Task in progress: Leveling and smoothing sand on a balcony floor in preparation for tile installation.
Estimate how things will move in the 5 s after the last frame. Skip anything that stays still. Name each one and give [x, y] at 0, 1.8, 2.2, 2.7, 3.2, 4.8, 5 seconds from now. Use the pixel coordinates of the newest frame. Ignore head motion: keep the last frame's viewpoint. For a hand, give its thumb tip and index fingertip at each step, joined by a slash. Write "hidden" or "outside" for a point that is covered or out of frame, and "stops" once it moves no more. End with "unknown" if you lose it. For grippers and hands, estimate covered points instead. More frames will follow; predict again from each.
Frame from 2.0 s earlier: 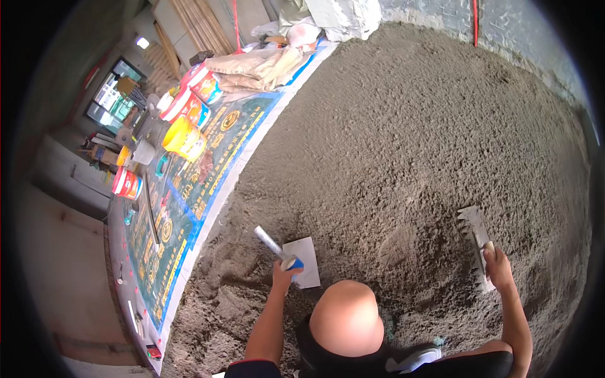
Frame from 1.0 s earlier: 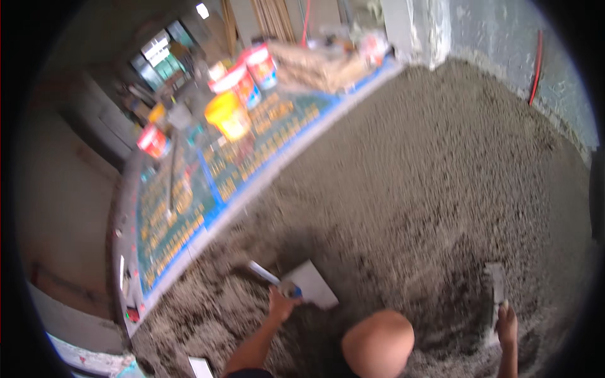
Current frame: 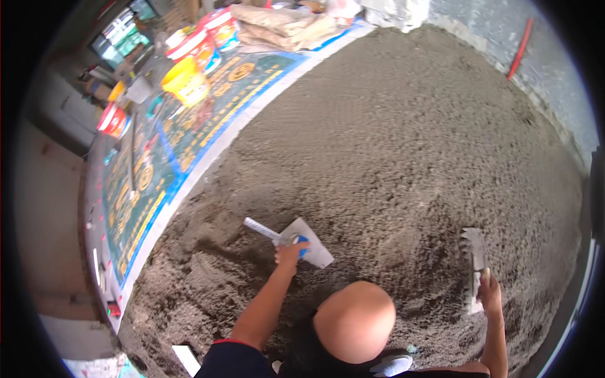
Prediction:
blue and white pipe fitting with measuring tape strip: [298, 245] [443, 158] [428, 165] [434, 159] [445, 167] [455, 186] [461, 192]
notched steel trowel: [475, 269] [489, 245] [445, 276] [430, 289] [440, 320] [463, 337] [478, 350]
left hand: [294, 248]/[272, 249] [442, 164]/[432, 152] [429, 154]/[434, 160] [438, 165]/[438, 158] [447, 172]/[448, 164] [466, 204]/[461, 175] [466, 207]/[463, 178]
right hand: [479, 272]/[476, 279] [445, 261]/[446, 264] [432, 295]/[430, 298] [415, 313]/[420, 308] [430, 336]/[429, 335] [458, 344]/[458, 342] [469, 362]/[468, 361]

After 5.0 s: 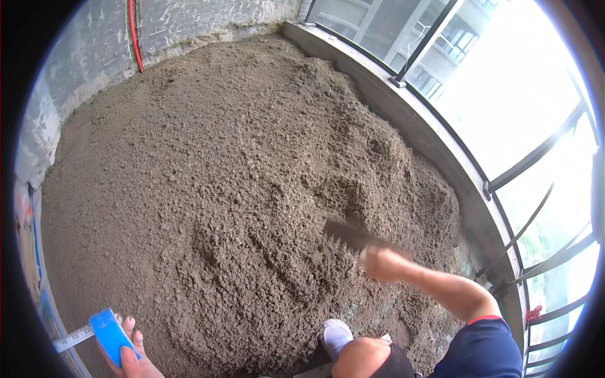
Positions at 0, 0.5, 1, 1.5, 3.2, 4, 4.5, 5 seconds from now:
blue and white pipe fitting with measuring tape strip: [111, 335] [115, 322] [118, 321] [121, 322] [118, 322] [193, 288] [242, 297] [275, 309]
notched steel trowel: [364, 242] [368, 254] [380, 257] [387, 252] [337, 201] [317, 207] [302, 212] [315, 231]
left hand: [119, 346]/[105, 311] [122, 330]/[115, 301] [123, 329]/[119, 300] [121, 339]/[117, 310] [135, 329]/[114, 306] [212, 299]/[179, 279] [262, 310]/[231, 286] [297, 330]/[254, 304]
right hand: [374, 256]/[373, 255] [370, 265]/[371, 266] [377, 275]/[373, 275] [377, 270]/[374, 267] [348, 205]/[346, 210] unknown

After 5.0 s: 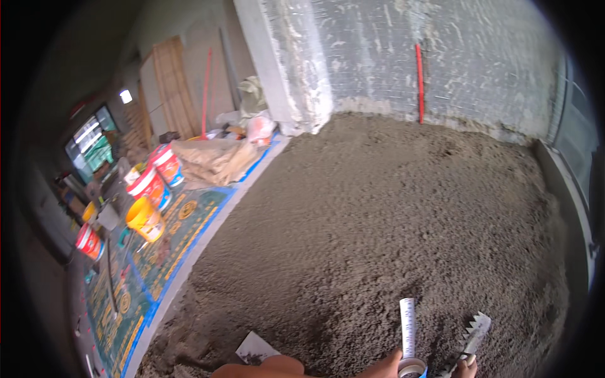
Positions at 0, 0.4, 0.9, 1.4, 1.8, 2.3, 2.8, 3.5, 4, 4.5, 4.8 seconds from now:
blue and white pipe fitting with measuring tape strip: [411, 369] outside [376, 333] [378, 325] [383, 320] [354, 305] [363, 300] [366, 300] [348, 289] [348, 290] [361, 298]
notched steel trowel: [470, 345] [465, 350] [411, 343] [479, 371] [477, 308] [521, 314] [520, 347] [535, 331] [553, 323] [519, 292] [473, 321]
left hand: outside/[402, 355] outside/[407, 372] [379, 351]/[373, 312] [379, 344]/[376, 305] [385, 337]/[383, 298] [356, 319]/[351, 288] [361, 317]/[357, 287] [371, 315]/[359, 285] [354, 306]/[340, 275] [357, 305]/[341, 273] [371, 312]/[354, 279]
right hand: [463, 357]/[460, 358] [457, 362]/[458, 363] [411, 366]/[410, 362] outside [475, 323]/[477, 326] [524, 320]/[522, 323] [523, 351]/[521, 357] [543, 331]/[543, 337] [546, 320]/[548, 321] [506, 308]/[510, 301] [466, 340]/[469, 333]

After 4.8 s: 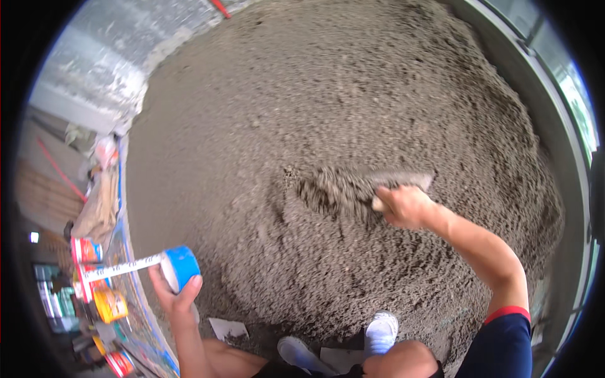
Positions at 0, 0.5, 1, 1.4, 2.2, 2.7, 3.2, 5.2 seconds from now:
blue and white pipe fitting with measuring tape strip: [179, 268] [172, 281] [182, 274] [161, 281] [148, 296] [180, 296] [187, 290] [184, 288]
notched steel trowel: [383, 181] [381, 251] [295, 188] [449, 101] [307, 164] [319, 283] [414, 237] [454, 155]
left hand: [193, 278]/[167, 252] [184, 293]/[159, 264] [197, 286]/[164, 254] [173, 294]/[148, 267] [165, 302]/[130, 277] [199, 311]/[159, 275] [207, 301]/[172, 269] [201, 300]/[169, 267]
right hand: [389, 210]/[388, 198] [391, 282]/[394, 270] [285, 201]/[287, 199] [436, 107]/[443, 113] [309, 183]/[308, 176] [334, 307]/[326, 295] [402, 273]/[406, 270] [429, 171]/[437, 167]

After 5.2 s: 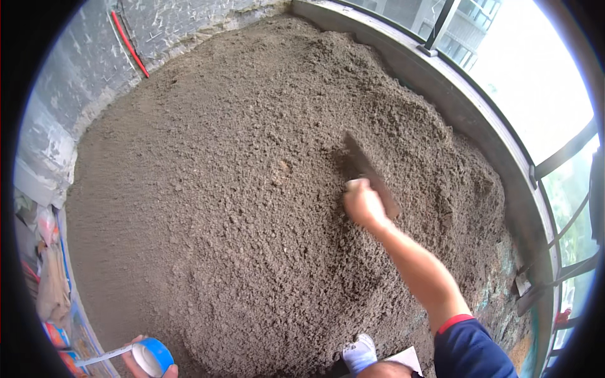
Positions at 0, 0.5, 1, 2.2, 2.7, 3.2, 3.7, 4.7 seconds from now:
blue and white pipe fitting with measuring tape strip: [151, 357] [162, 352] [149, 354] [329, 298] [325, 128] [324, 130] [293, 148] [288, 183]
notched steel trowel: [370, 173] [238, 356] [333, 177] [426, 298] stops
left hand: [171, 366]/[131, 339] [182, 360]/[140, 332] [172, 370]/[130, 333] [334, 314]/[314, 275] outside outside outside outside
right hand: [350, 194]/[356, 189] outside/[242, 361] [318, 194]/[320, 198] [336, 318]/[329, 270] [318, 134]/[333, 115] [317, 138]/[342, 113] [291, 161]/[297, 123] [295, 206]/[317, 163]

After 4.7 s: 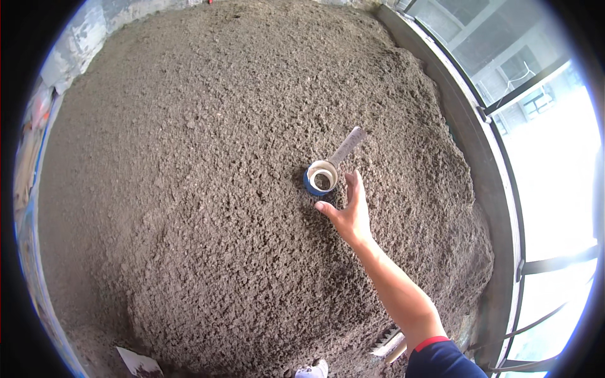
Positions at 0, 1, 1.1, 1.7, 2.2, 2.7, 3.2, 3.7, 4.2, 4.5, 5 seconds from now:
blue and white pipe fitting with measuring tape strip: [320, 178] [283, 142] [281, 142] [283, 141] [252, 124] [182, 219] [205, 340] [66, 294] hidden hidden hidden
notched steel trowel: [389, 344] [389, 344] [389, 344] [389, 344] [389, 344] [389, 344] [389, 344] [396, 325] [437, 217] [395, 153] [212, 254]
left hand: outside outside outside outside outside outside outside/[236, 373] outside/[122, 336] [91, 349]/[62, 312] unknown
right hand: [317, 206]/[359, 171] [274, 155]/[303, 121] [270, 156]/[297, 120] [269, 153]/[307, 116] [240, 138]/[268, 105] [185, 244]/[194, 190] outside/[259, 364] [390, 339]/[387, 338] [418, 231]/[424, 227] [376, 162]/[380, 162] [223, 285]/[220, 275]

